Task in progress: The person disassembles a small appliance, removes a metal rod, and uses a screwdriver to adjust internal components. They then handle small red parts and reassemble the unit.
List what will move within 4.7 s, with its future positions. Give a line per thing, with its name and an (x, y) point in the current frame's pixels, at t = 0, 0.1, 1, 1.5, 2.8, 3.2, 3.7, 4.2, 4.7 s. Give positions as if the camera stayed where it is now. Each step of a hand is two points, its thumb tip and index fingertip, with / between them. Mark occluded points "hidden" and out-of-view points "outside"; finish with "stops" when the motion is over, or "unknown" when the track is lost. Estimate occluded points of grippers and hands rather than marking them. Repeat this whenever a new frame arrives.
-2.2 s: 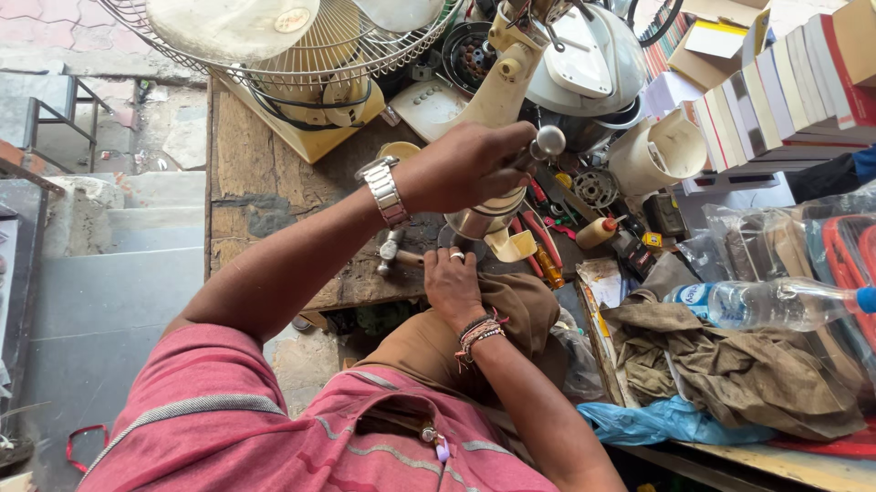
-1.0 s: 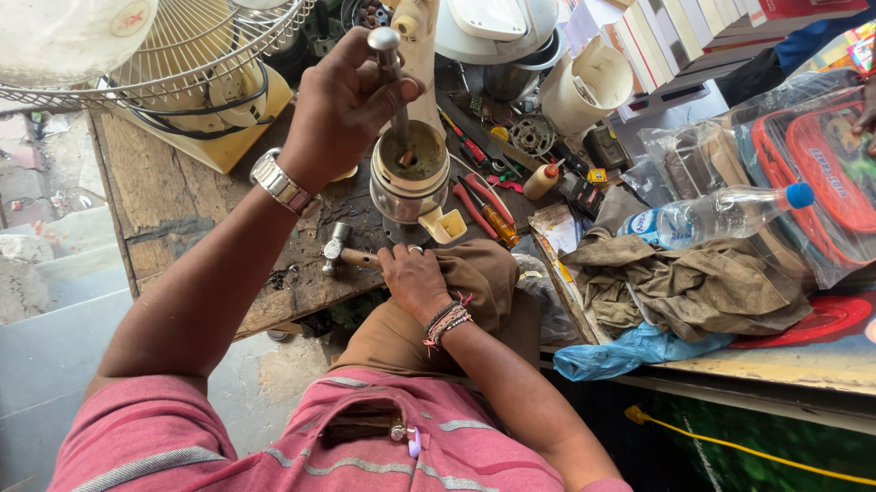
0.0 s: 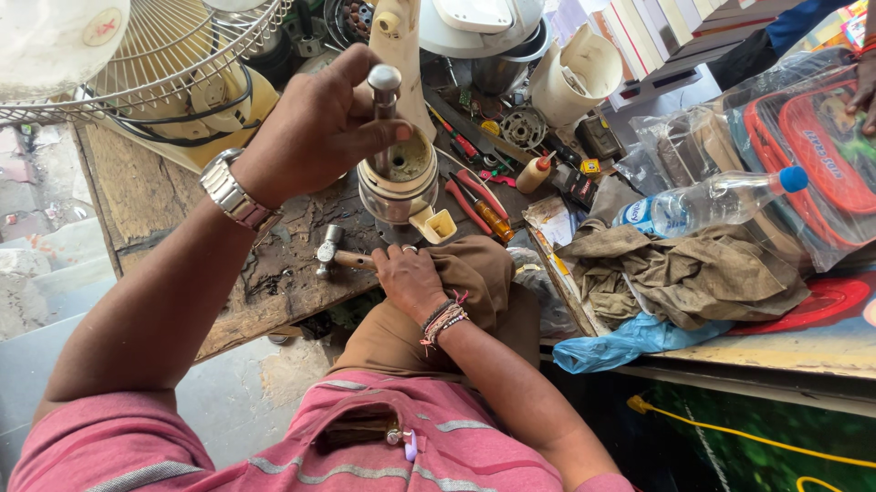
steel punch rod with round head: (385, 116) (380, 116) (401, 104) (407, 105) (409, 117) (411, 117) (414, 117) (413, 115) (404, 120)
wooden-handled ball-peen hammer: (353, 258) (353, 258) (362, 270) (558, 205) hidden outside outside (660, 9) (537, 78)
left hand: (405, 134)/(385, 90) (405, 142)/(389, 116) (421, 131)/(407, 114) (421, 139)/(413, 111) (421, 147)/(408, 126) stops
right hand: (378, 274)/(383, 261) (378, 274)/(383, 261) (379, 288)/(386, 272) (585, 280)/(573, 225) (633, 45)/outside (608, 32)/(628, 56) (594, 74)/(601, 25) (647, 40)/(659, 71) (557, 155)/(571, 65)

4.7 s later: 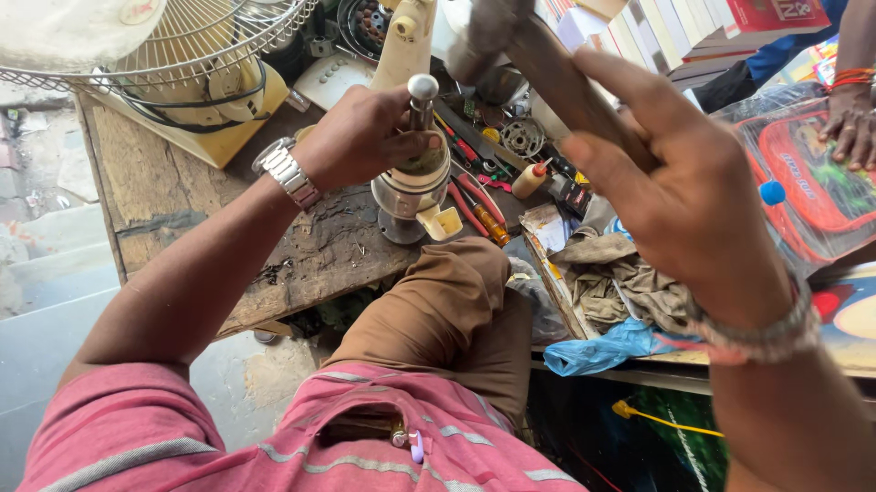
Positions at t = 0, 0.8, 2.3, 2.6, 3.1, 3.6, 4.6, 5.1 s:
steel punch rod with round head: (419, 116) (304, 233) hidden hidden (343, 190) stops
wooden-handled ball-peen hammer: (554, 79) (357, 292) (362, 258) stops
steel mixer jar with cream handle: (411, 180) (411, 180) (323, 175) (344, 178) (316, 180) (309, 217) (322, 237) (322, 253)
left hand: (439, 143)/(424, 119) (299, 227)/(314, 225) (267, 149)/(322, 140) (280, 145)/(339, 136) (271, 160)/(326, 155) (275, 195)/(318, 189) (279, 198)/(320, 204) (283, 222)/(305, 224)
right hand: (574, 147)/(591, 66) (382, 309)/(359, 299) (401, 273)/(399, 264) (394, 279)/(393, 271) (411, 272)/(411, 262) (454, 243)/(455, 235) (467, 166)/(469, 158) (453, 92)/(463, 93)

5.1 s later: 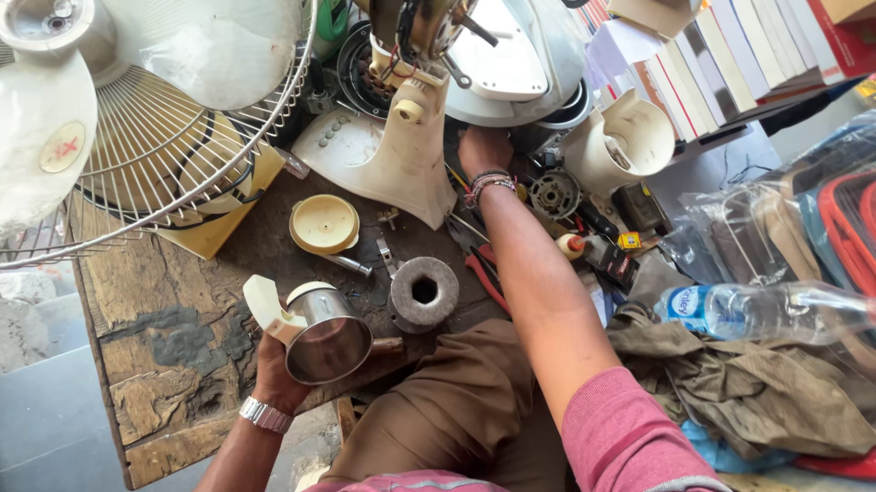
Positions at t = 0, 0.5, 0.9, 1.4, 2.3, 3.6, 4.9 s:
steel mixer jar with cream handle: (324, 338) (323, 341) (325, 331) (319, 329) (347, 357) (330, 400) (333, 396)
T-handle socket wrench: hidden hidden hidden (506, 234) (386, 453) (423, 463) (407, 449)
left hand: (277, 317)/(305, 307) (281, 323)/(290, 303) (273, 309)/(291, 296) (262, 303)/(306, 294) (274, 344)/(339, 318) (245, 345)/(297, 334) (308, 342)/(334, 334)
right hand: (463, 134)/(475, 133) (467, 138)/(480, 128) (470, 150)/(484, 144) (513, 237)/(528, 237) outside/(446, 483) (448, 484)/(446, 459) (411, 462)/(403, 435)

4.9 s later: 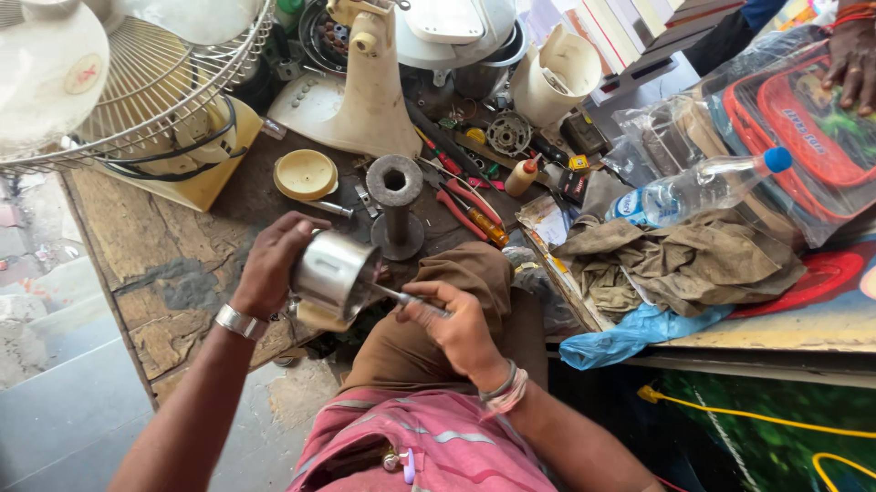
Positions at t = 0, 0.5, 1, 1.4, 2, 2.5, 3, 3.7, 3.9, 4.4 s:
steel mixer jar with cream handle: (335, 275) (334, 268) (335, 261) (331, 279) (315, 261) (315, 267) (326, 257) (327, 261) (333, 280) (336, 279)
T-handle socket wrench: (404, 298) (400, 297) (402, 296) (368, 297) (379, 288) (379, 288) (383, 284) (385, 289) (366, 301) (369, 302)
left hand: (308, 221)/(329, 225) (302, 221)/(323, 223) (297, 216)/(321, 212) (316, 220)/(332, 236) (274, 212)/(305, 211) (274, 220)/(303, 224) (289, 209)/(316, 209) (285, 220)/(312, 212) (314, 218)/(326, 229) (321, 223)/(335, 234)
right hand: (408, 306)/(399, 289) (401, 313)/(395, 291) (405, 304)/(392, 288) (398, 325)/(387, 300) (378, 308)/(369, 285) (372, 303)/(365, 280) (381, 300)/(376, 281) (390, 291)/(379, 282) (380, 323)/(371, 300) (385, 324)/(376, 297)

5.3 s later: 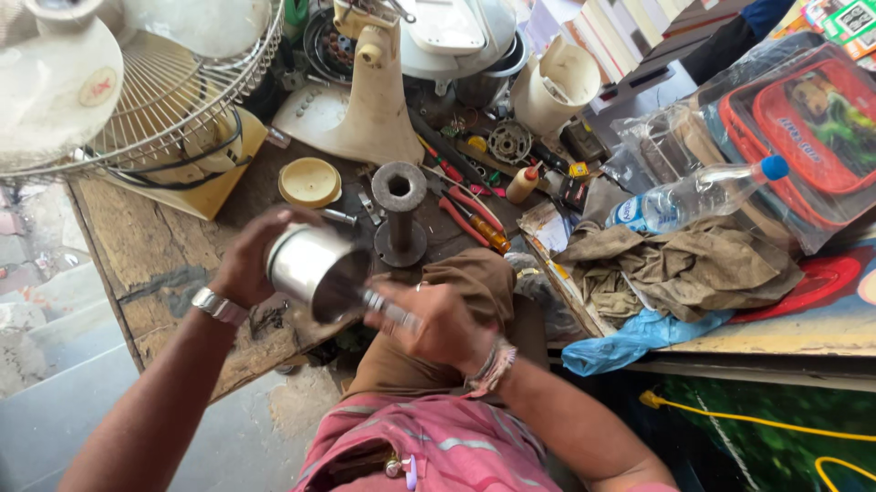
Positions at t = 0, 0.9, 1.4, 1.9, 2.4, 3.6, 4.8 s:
steel mixer jar with cream handle: (319, 271) (324, 257) (323, 256) (329, 258) (336, 266) (319, 266) (327, 275)
spool-shaped metal stand: (400, 213) (400, 213) (400, 213) (400, 213) (400, 213) (400, 213) (446, 185)
T-handle socket wrench: (376, 301) (377, 286) (373, 284) (380, 283) (361, 302) (353, 284) (376, 294)
left hand: (284, 220)/(315, 225) (293, 208)/(309, 207) (283, 209)/(304, 205) (293, 212)/(311, 210) (313, 213)/(334, 220) (291, 214)/(313, 216) (290, 235)/(299, 229)
right hand: (374, 322)/(372, 290) (374, 281)/(371, 298) (361, 285)/(347, 263) (371, 277)/(366, 278) (351, 315)/(361, 285) (363, 315)/(350, 280) (430, 212)/(442, 186)

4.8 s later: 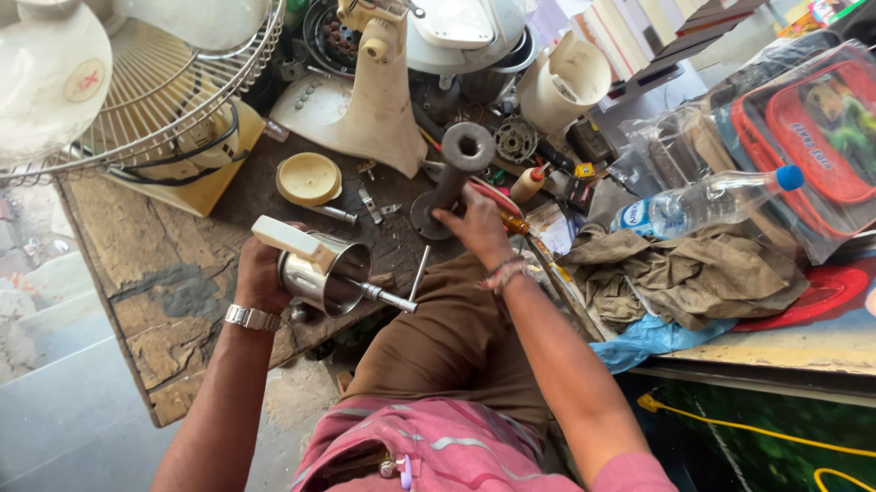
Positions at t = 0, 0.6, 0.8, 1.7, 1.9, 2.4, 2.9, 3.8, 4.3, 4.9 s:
steel mixer jar with cream handle: (326, 272) (372, 241) (391, 235) (378, 233) (388, 235) (378, 225) (380, 229) (367, 206) stops
T-handle socket wrench: (376, 292) (417, 262) (430, 272) (418, 263) (427, 270) (427, 262) (423, 281) (420, 231) (408, 217) (424, 228)
left hand: (289, 231)/(298, 225) (351, 181)/(356, 180) (373, 191)/(358, 166) (356, 169)/(365, 170) (364, 181)/(347, 148) (355, 169)/(352, 156) (356, 173)/(362, 163) (322, 164)/(339, 149) (316, 163)/(340, 159) (323, 159)/(344, 145)
right hand: (433, 210)/(446, 184) (424, 288)/(417, 259) (428, 263)/(418, 247) (429, 281)/(422, 259) (421, 266)/(411, 254) (418, 262)/(412, 248) (412, 268)/(409, 252) (444, 256)/(432, 247) (430, 270)/(429, 269) (445, 249)/(444, 238)

